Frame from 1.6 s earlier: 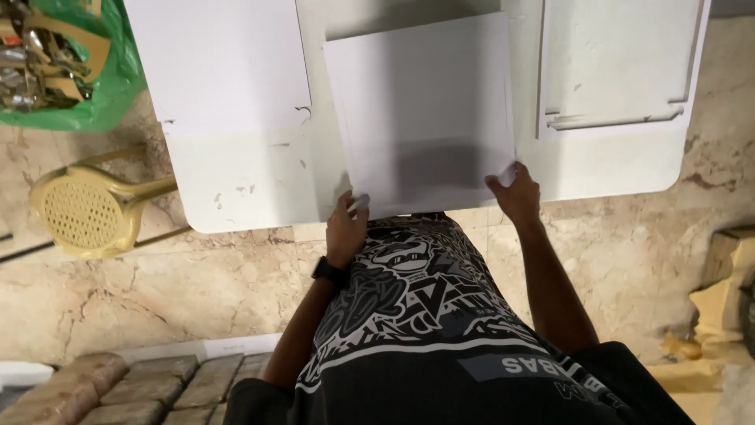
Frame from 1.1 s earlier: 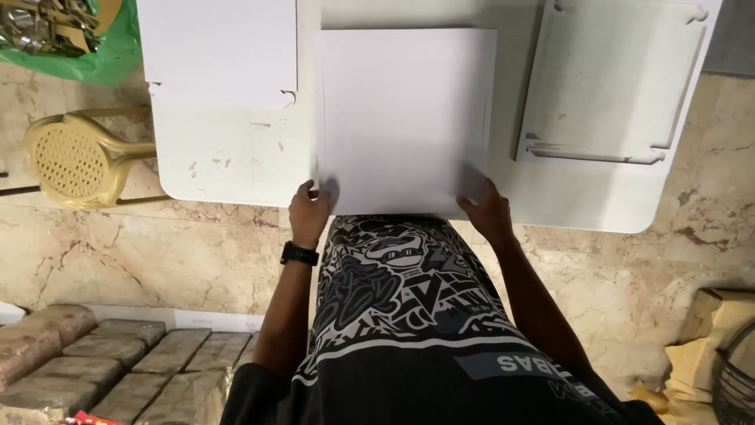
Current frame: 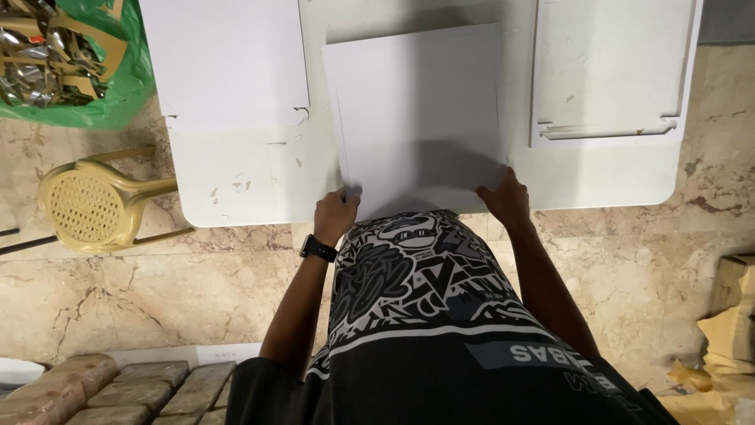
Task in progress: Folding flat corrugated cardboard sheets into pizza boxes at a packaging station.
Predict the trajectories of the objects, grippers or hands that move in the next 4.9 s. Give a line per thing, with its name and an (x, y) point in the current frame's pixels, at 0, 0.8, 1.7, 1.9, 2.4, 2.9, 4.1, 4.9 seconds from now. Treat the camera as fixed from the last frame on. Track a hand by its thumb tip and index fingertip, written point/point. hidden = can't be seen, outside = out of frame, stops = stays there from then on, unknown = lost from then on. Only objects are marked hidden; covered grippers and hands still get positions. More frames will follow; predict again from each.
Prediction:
left hand: (359, 199)/(347, 195) (362, 198)/(349, 193) (360, 196)/(346, 189) (362, 197)/(348, 188) (360, 200)/(348, 188) (360, 196)/(342, 190) (357, 224)/(339, 188) (360, 218)/(340, 192)
right hand: (473, 188)/(501, 170) (475, 189)/(505, 170) (477, 188)/(505, 171) (477, 189)/(505, 172) (476, 189)/(505, 170) (476, 188)/(505, 170) (496, 203)/(500, 163) (498, 207)/(509, 172)

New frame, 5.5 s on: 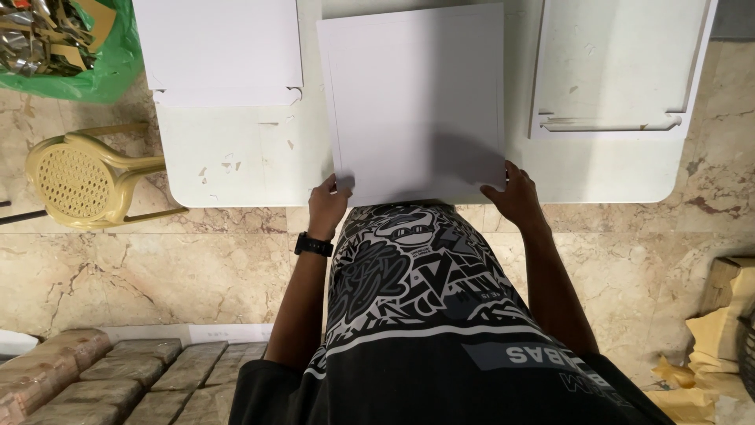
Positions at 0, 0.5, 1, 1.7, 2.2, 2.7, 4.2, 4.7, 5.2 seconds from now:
bunch of white die-cut cardboard sheets: (415, 109) (415, 108) (417, 107) (414, 105) (414, 112) (418, 92) (407, 128) (410, 120) (408, 119)
left hand: (351, 190)/(334, 174) (347, 190)/(336, 175) (351, 186)/(334, 176) (340, 185)/(326, 174) (331, 187)/(324, 165) (338, 155)/(335, 139) (338, 205)/(302, 212) (397, 204)/(399, 211) (398, 202)/(398, 212)
right hand: (481, 190)/(504, 163) (480, 185)/(506, 163) (480, 182)/(506, 164) (498, 162)/(507, 161) (496, 134)/(487, 136) (492, 141)/(499, 123) (469, 152)/(479, 152) (493, 151)/(506, 124) (420, 198)/(397, 145)

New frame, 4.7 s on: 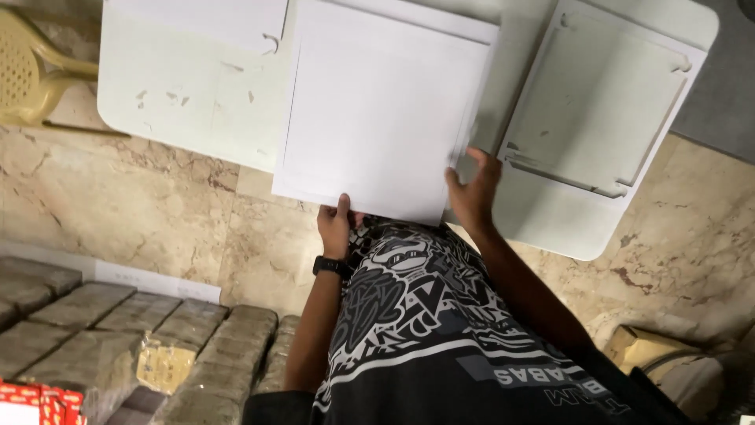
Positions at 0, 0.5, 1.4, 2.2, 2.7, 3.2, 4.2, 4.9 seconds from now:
bunch of white die-cut cardboard sheets: (380, 114) (379, 114) (377, 120) (363, 118) (360, 120) (361, 120) (365, 120) (369, 123)
left hand: (345, 196)/(345, 204) (345, 194)/(344, 204) (399, 211)/(391, 207) (409, 203)/(416, 128) (399, 226)/(428, 157) (405, 223)/(427, 154) (403, 214)/(431, 154) (334, 145)/(321, 118)
right hand: (451, 172)/(470, 149) (368, 197)/(360, 136) (429, 217)/(424, 227) (403, 225)/(408, 245) (427, 224)/(400, 235) (421, 223)/(403, 244) (411, 204)/(410, 233) (412, 217)/(432, 216)

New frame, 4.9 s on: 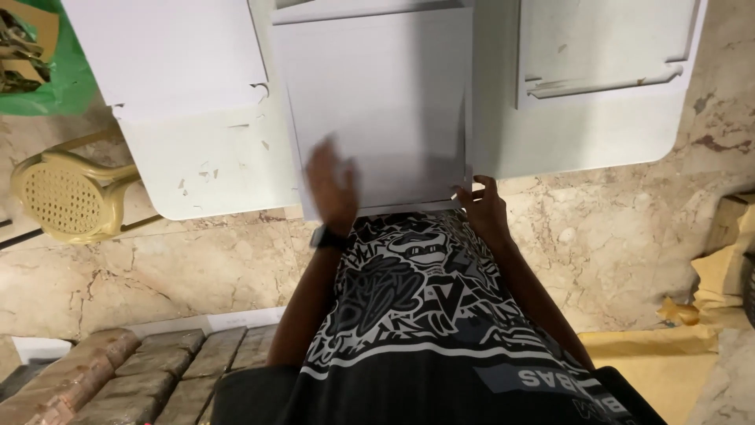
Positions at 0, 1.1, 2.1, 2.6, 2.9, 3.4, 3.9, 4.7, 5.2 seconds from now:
bunch of white die-cut cardboard sheets: (377, 118) (381, 124) (376, 112) (375, 110) (381, 110) (384, 120) (382, 120) (384, 118) (336, 212)
left hand: (355, 156)/(334, 136) (319, 187)/(311, 189) (342, 207)/(338, 213) (341, 212)/(333, 221) (346, 215)/(345, 223) (333, 203)/(326, 208) (325, 210)/(313, 207) (315, 181)/(322, 203) (345, 241)/(319, 327)
right hand: (454, 191)/(474, 180) (309, 201)/(333, 202) (320, 219)/(345, 216) (326, 213)/(348, 213) (324, 212)/(346, 211) (331, 212)/(346, 212) (336, 204)/(346, 201) (443, 166)/(447, 165) (498, 174)/(518, 112)

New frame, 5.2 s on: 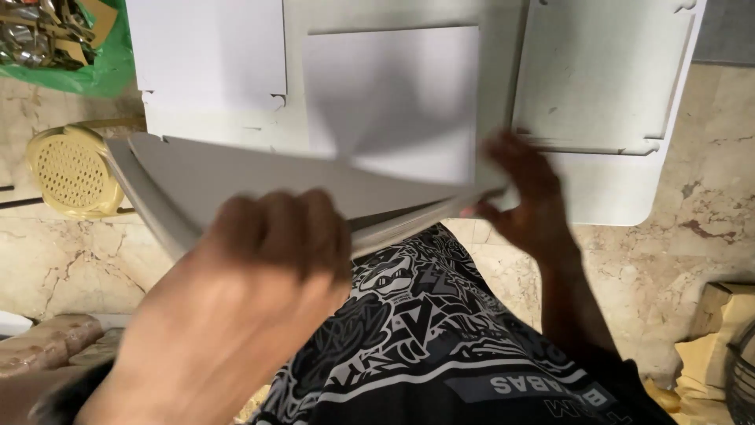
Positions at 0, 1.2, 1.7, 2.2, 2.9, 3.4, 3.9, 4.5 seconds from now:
bunch of white die-cut cardboard sheets: (307, 195) (370, 147) (375, 145) (369, 149) (362, 150) (366, 145) (354, 142) (365, 151)
left hand: (301, 208)/(262, 277) (373, 210)/(375, 187) (297, 198)/(283, 179) (304, 182)/(296, 183) (301, 180)/(289, 194) (302, 194)/(294, 197) (271, 210)/(252, 215) (323, 226)/(318, 230)
right hand: (466, 200)/(487, 145) (430, 211)/(442, 218) (431, 212)/(445, 213) (403, 203)/(405, 199) (291, 200)/(305, 204) (301, 195)/(305, 197) (283, 198)/(293, 205) (300, 229)/(321, 234)

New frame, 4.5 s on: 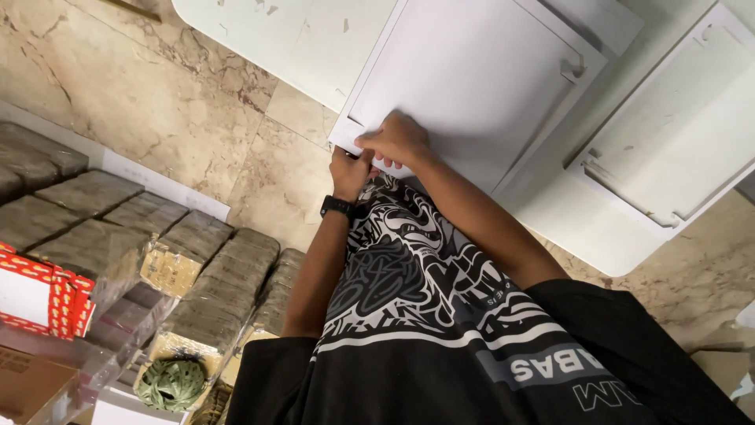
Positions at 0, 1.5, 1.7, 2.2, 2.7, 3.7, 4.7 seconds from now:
left hand: (371, 149)/(357, 148) (373, 151)/(358, 152) (352, 139)/(324, 120) (358, 143)/(348, 129) (355, 137)/(338, 73) (486, 182)/(517, 108) (477, 182)/(509, 109)
right hand: (357, 142)/(376, 159) (364, 137)/(376, 145) (358, 135)/(377, 146) (365, 152)/(379, 148) (496, 192)/(494, 205) (463, 201)/(467, 222) (462, 203)/(460, 219)

